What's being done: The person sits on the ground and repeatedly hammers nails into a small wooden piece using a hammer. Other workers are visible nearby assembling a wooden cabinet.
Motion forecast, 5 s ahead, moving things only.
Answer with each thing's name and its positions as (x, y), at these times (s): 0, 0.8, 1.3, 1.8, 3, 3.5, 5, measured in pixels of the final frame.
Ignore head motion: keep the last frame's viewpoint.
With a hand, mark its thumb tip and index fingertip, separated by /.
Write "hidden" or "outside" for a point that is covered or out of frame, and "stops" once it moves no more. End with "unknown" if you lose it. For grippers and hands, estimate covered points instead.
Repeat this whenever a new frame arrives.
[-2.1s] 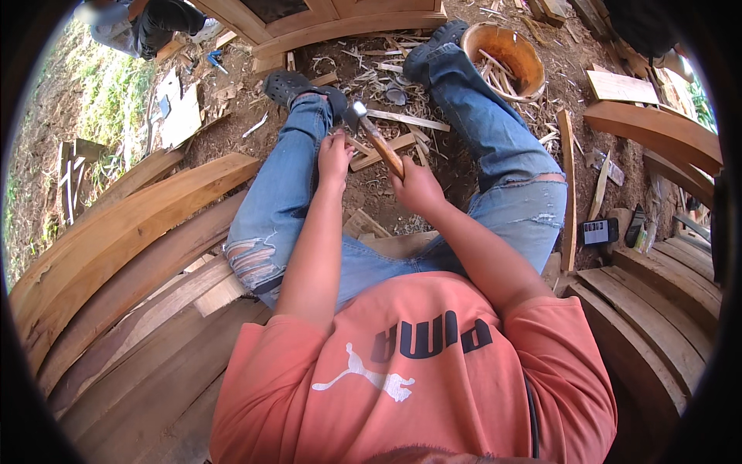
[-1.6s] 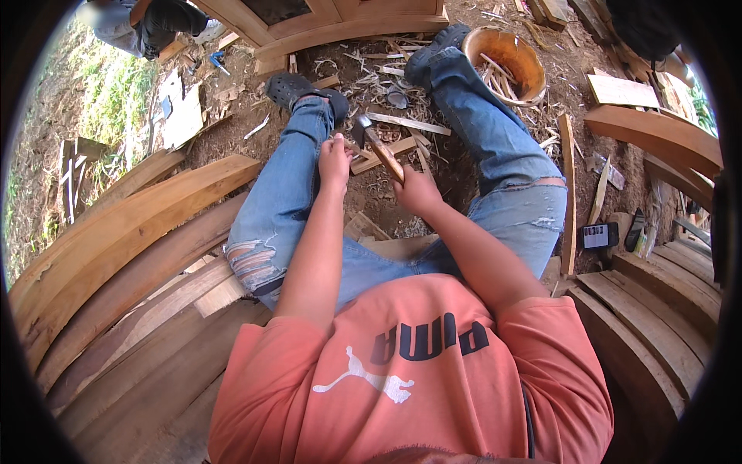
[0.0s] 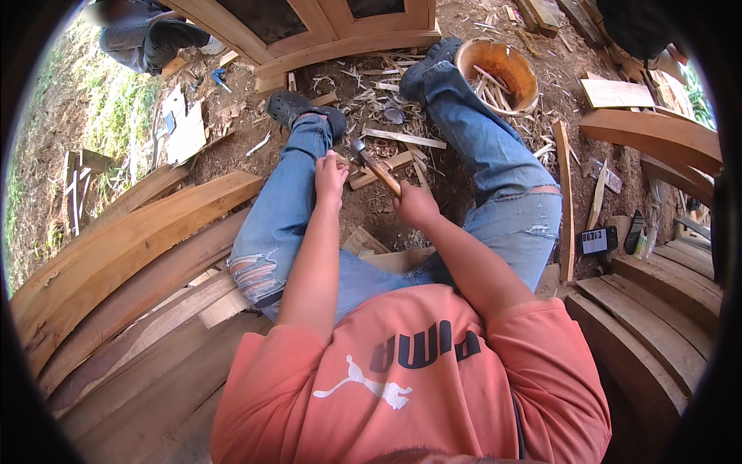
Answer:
left hand: (328, 149)/(337, 157) (333, 148)/(341, 158) (328, 148)/(337, 157) (342, 146)/(350, 149) stops

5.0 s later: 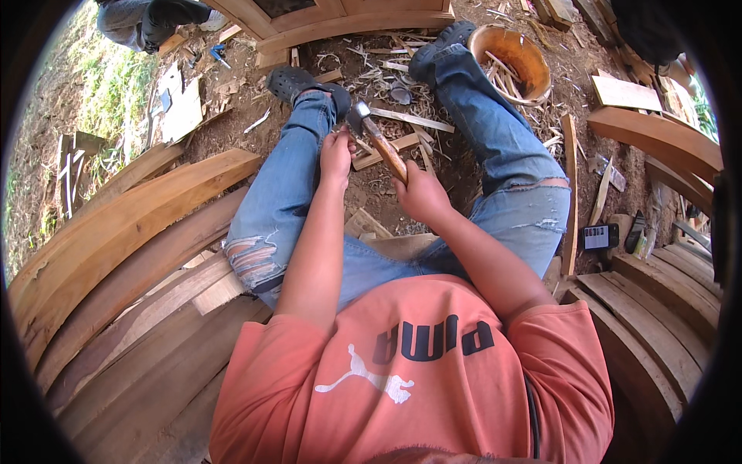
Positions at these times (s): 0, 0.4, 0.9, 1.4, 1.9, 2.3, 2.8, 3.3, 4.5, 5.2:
wooden-handled adze hammer: (378, 138) (378, 146) (384, 139) (378, 136) (373, 146) (372, 144) (377, 137) (381, 155) (375, 150) (391, 134)

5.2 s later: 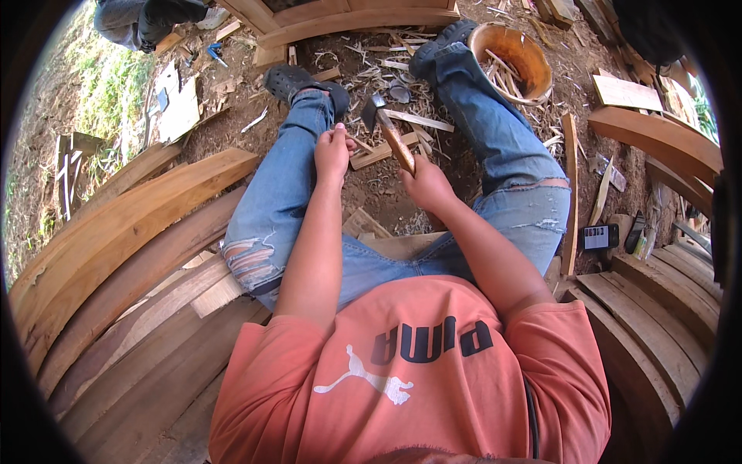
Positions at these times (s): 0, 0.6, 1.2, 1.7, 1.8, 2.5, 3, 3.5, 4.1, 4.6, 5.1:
wooden-handled adze hammer: (391, 132) (377, 140) (388, 142) (374, 135) (377, 130) (375, 142) (386, 142) (372, 144) (376, 124) (395, 125) (378, 140)
right hand: (402, 172)/(413, 170) (394, 177)/(404, 173) (401, 177)/(411, 174) (393, 172)/(403, 168) (393, 172)/(403, 168) (393, 177)/(405, 174) (401, 177)/(410, 174) (392, 178)/(403, 175) (389, 166)/(401, 163) (404, 164)/(413, 160) (396, 179)/(407, 176)

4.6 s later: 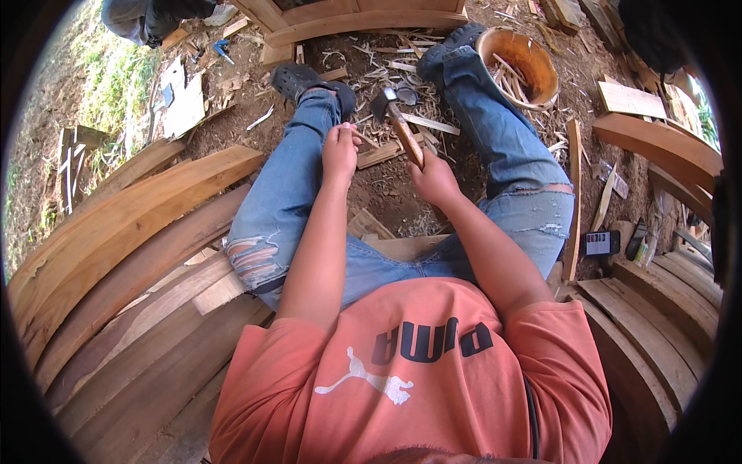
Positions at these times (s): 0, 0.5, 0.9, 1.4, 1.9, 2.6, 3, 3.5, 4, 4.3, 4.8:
wooden-handled adze hammer: (401, 126) (384, 141) (388, 131) (378, 138) (380, 131) (386, 151) (385, 159) (396, 131) (385, 147) (384, 132) (380, 130)
left hand: (345, 124)/(356, 129) (342, 123)/(354, 129) (340, 125)/(352, 132) (330, 129)/(343, 132) (331, 126)/(344, 132) (332, 128)/(345, 133) (332, 129)/(344, 135) (334, 130)/(345, 135) (342, 130)/(345, 142) (345, 129)/(345, 143) (332, 128)/(339, 134)
right hand: (409, 166)/(418, 162) (401, 181)/(412, 178) (400, 175)/(410, 171) (397, 178)/(409, 174) (395, 174)/(406, 171) (404, 184)/(415, 181) (406, 186)/(415, 181) (411, 172)/(421, 169) (402, 180)/(412, 176) (400, 174)/(409, 170) (394, 171)/(406, 170)

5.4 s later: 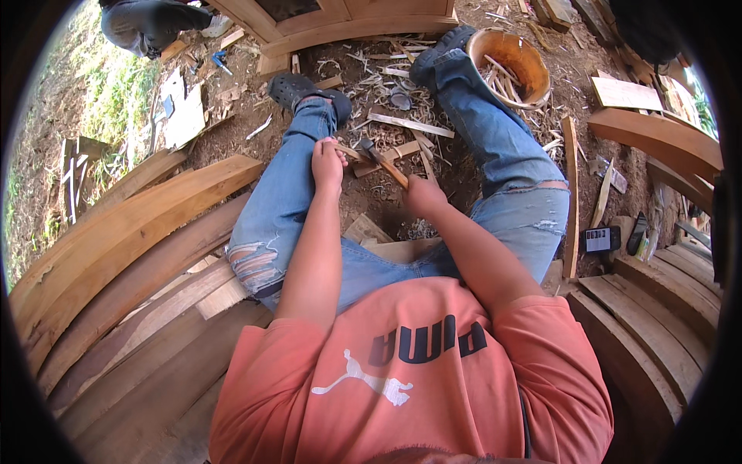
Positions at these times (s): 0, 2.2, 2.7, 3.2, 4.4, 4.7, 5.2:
wooden-handled adze hammer: (384, 164) (411, 197) stops
thin wooden peg stick: (349, 151) (356, 128) (381, 129) (368, 124) (360, 128) stops
left hand: (328, 137)/(337, 141) (347, 128)/(359, 134) (356, 125)/(363, 132) (372, 123)/(380, 136) (375, 121)/(383, 136) stops

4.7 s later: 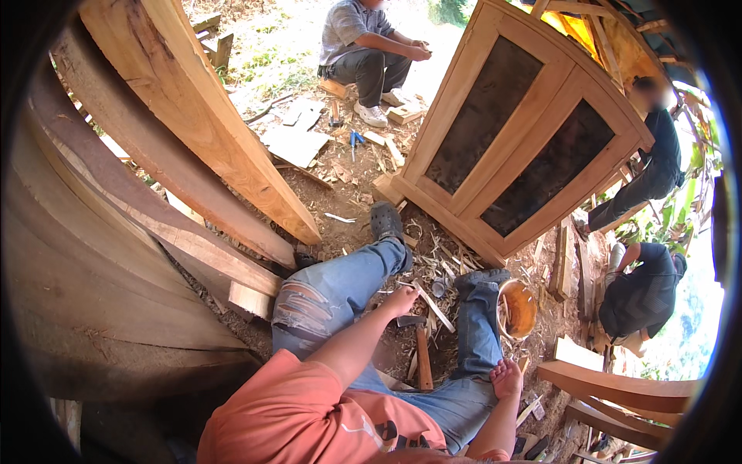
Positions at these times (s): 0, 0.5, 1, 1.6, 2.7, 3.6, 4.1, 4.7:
right hand: (513, 358)/(506, 359) (513, 358)/(507, 358) (510, 358)/(505, 359) (507, 359)/(501, 359) (538, 398)/(533, 397) (522, 378)/(519, 377) (507, 378)/(506, 379) (506, 378)/(504, 380)

